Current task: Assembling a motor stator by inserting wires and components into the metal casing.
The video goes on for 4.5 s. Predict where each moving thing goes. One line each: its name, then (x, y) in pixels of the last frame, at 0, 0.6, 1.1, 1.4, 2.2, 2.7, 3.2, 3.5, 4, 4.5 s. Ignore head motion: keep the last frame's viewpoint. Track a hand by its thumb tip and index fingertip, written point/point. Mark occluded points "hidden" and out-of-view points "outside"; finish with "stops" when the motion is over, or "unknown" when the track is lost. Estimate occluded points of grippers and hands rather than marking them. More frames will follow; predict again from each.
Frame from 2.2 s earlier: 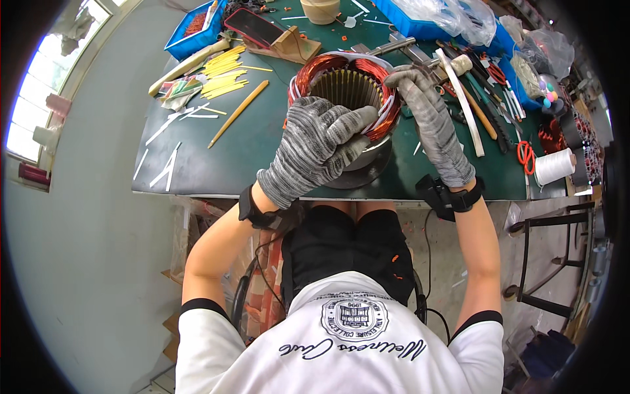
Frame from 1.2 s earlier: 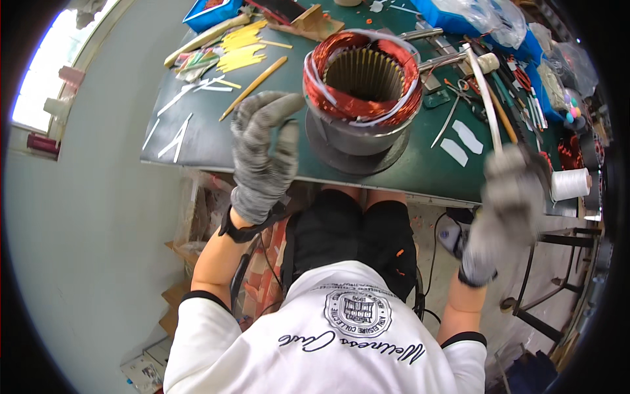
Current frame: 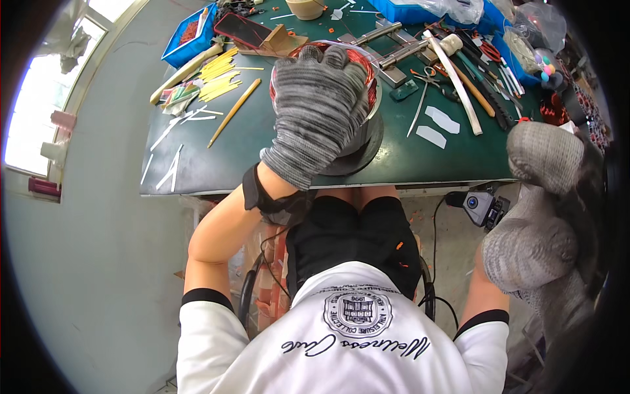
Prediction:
motor stator with copper windings: (340, 98) (322, 98) (322, 98) (322, 98) (332, 98) (320, 111) (323, 117) (322, 113) (323, 114) (327, 118)
left hand: (357, 86)/(350, 68) (115, 135)/(113, 97) (235, 88)/(236, 61) (313, 27)/(324, 8) (310, 151)/(301, 94) (312, 153)/(315, 131) (318, 157)/(321, 140) (320, 160)/(323, 137) (319, 163)/(324, 132) (322, 157)/(328, 139)
right hand: (511, 212)/(522, 140) (556, 245)/(541, 205) (494, 205)/(512, 179) (354, 87)/(378, 15) (495, 20)/(490, 16) (427, 1)/outside (422, 6)/(421, 4) (417, 12)/(427, 8) (422, 7)/(427, 9) (429, 4)/outside

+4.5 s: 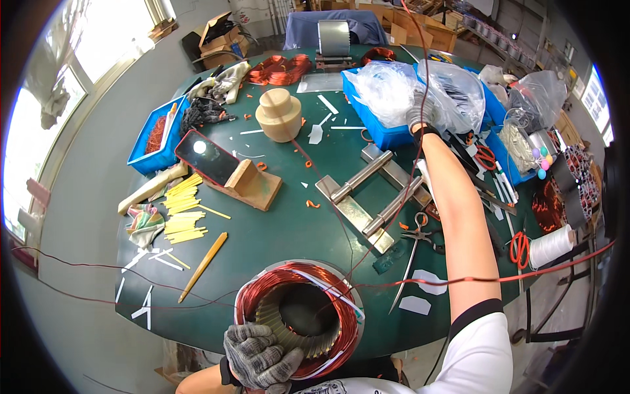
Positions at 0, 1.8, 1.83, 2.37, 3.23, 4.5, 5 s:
white insulating sleeve: hidden (244, 333) (235, 319) outside hidden hidden (577, 303)
white insulating sleeve: hidden (231, 319) (225, 311) outside hidden hidden hidden
left hand: (297, 373)/(302, 356) (260, 338)/(258, 290) (249, 328)/(250, 283) (308, 392)/(332, 380) (342, 309)/(365, 281) outside (136, 379)/(120, 324)
right hand: (413, 99)/(411, 93) (331, 386)/(319, 375) (325, 371)/(314, 360) outside (483, 377)/(448, 378) (573, 287)/(547, 302) (511, 353)/(482, 332)

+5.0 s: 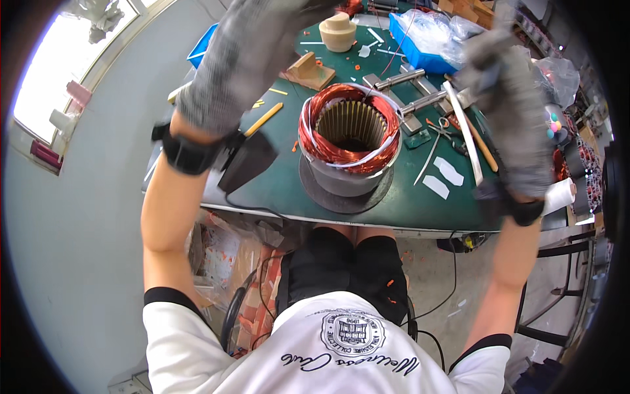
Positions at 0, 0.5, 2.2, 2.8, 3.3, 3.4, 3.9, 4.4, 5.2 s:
white insulating sleeve: (504, 20) (568, 106) (469, 66) hidden hidden hidden hidden hidden hidden
white insulating sleeve: (507, 16) (573, 102) (474, 60) hidden hidden hidden hidden hidden hidden
left hand: outside (245, 328)/(250, 321) (386, 137)/(400, 139) outside/(458, 6) outside outside outside outside/(487, 4) (468, 36)/(473, 47)
right hand: (502, 66)/(482, 63) (556, 127)/(546, 110) (455, 103)/(433, 103) unknown

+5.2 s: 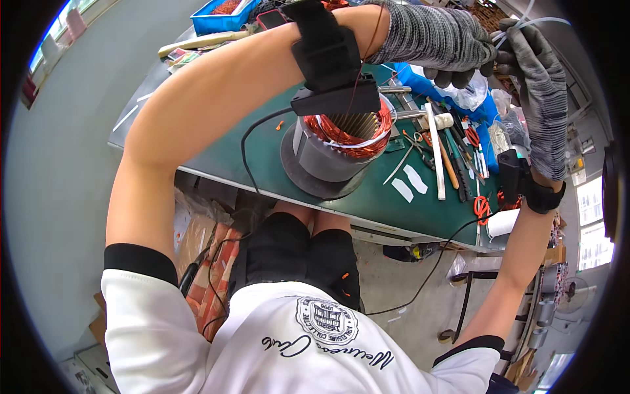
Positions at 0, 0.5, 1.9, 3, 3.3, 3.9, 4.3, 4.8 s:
white insulating sleeve: (537, 21) (493, 39) (380, 96) stops
white insulating sleeve: (529, 9) (486, 21) outside (504, 2) (498, 7) (479, 23) (402, 71) (397, 69)
left hand: (476, 70)/(473, 78) (405, 107)/(418, 100) (414, 75)/(417, 80) (443, 47)/(442, 60) (445, 47)/(443, 62) (394, 91)/(396, 100) (375, 74)/(392, 67) (304, 83)/(307, 71)
right hand: (519, 42)/(505, 28) (460, 60)/(447, 56) (479, 16)/(462, 7) (485, 20)/(474, 18) (479, 24)/(469, 21) (459, 35)/(450, 36) (381, 103)/(380, 107) (393, 112)/(390, 112)

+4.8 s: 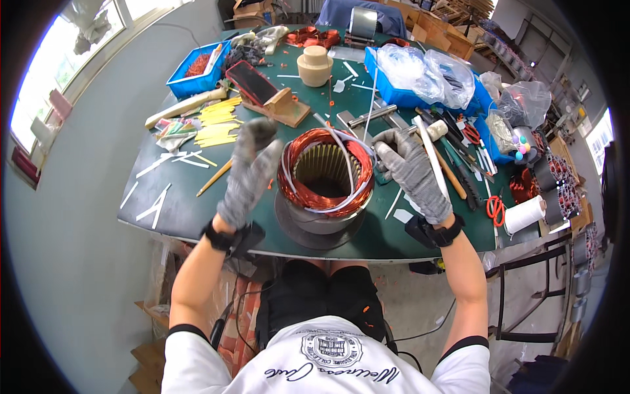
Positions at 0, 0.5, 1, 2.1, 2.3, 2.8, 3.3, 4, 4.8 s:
white insulating sleeve: hidden hidden hidden hidden hidden hidden hidden (363, 120) (356, 59)
white insulating sleeve: hidden hidden hidden hidden hidden hidden hidden (367, 122) (363, 57)
left hand: (276, 146)/(277, 131) (326, 127)/(344, 126) (331, 133)/(352, 129) (298, 165)/(288, 137) (296, 166)/(286, 138) (298, 163)/(288, 138) (305, 153)/(304, 126) (289, 134)/(296, 123) unknown
right hand: (376, 147)/(373, 147) (376, 142)/(369, 140) (375, 142)/(373, 140) (403, 76)/(398, 71) (391, 85)/(392, 84) (395, 81)/(400, 84) (419, 67)/(417, 69) (382, 115)/(373, 115) outside

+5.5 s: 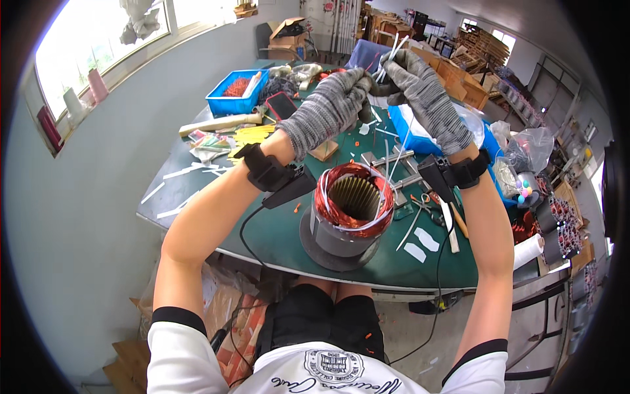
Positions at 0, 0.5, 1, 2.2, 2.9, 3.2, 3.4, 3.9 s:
white insulating sleeve: (388, 57) (414, 20) (413, 1) (364, 57) (339, 132) (330, 162) (332, 166) (332, 161)
white insulating sleeve: (395, 54) (421, 15) outside (370, 50) (342, 133) (337, 160) (338, 163) (365, 93)
left hand: (373, 89)/(375, 80) (382, 63)/(381, 55) (385, 57)/(382, 55) (365, 112)/(369, 118) (354, 103)/(360, 74) (318, 55)/(330, 77) (321, 59)/(335, 81) (331, 139)/(340, 143)
right hand: (387, 64)/(382, 67) (412, 22)/(405, 27) (413, 9)/(405, 9) (366, 71)/(362, 69) (343, 149)/(345, 147) (334, 178)/(336, 173) (334, 182)/(336, 176) (359, 103)/(355, 104)

